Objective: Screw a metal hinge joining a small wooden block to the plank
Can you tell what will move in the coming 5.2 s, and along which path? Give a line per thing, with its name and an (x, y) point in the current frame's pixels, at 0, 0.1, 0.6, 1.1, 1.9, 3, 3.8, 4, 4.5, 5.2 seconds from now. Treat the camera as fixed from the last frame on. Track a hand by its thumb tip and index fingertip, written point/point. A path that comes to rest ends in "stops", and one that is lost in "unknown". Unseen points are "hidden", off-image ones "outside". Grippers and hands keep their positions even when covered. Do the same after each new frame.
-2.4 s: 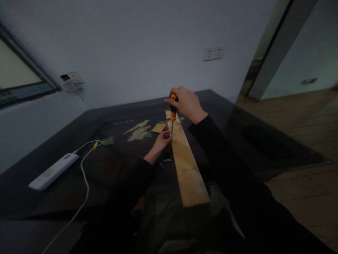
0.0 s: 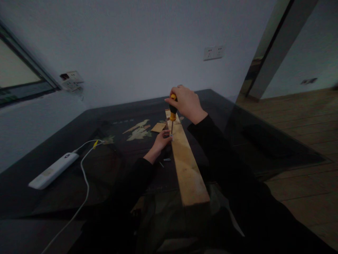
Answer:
right hand: (167, 99)/(171, 98) (167, 98)/(172, 97) (171, 99)/(171, 99) (174, 102)/(169, 100) stops

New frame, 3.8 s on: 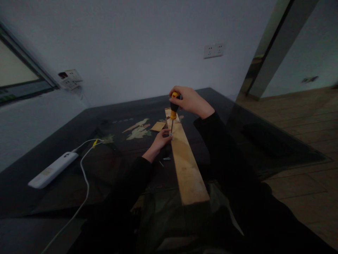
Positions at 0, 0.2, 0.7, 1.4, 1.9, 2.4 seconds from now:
right hand: (171, 100)/(169, 98) (171, 100)/(169, 98) (171, 101)/(169, 98) (171, 101)/(170, 98) (171, 106)/(169, 98) (173, 100)/(171, 91)

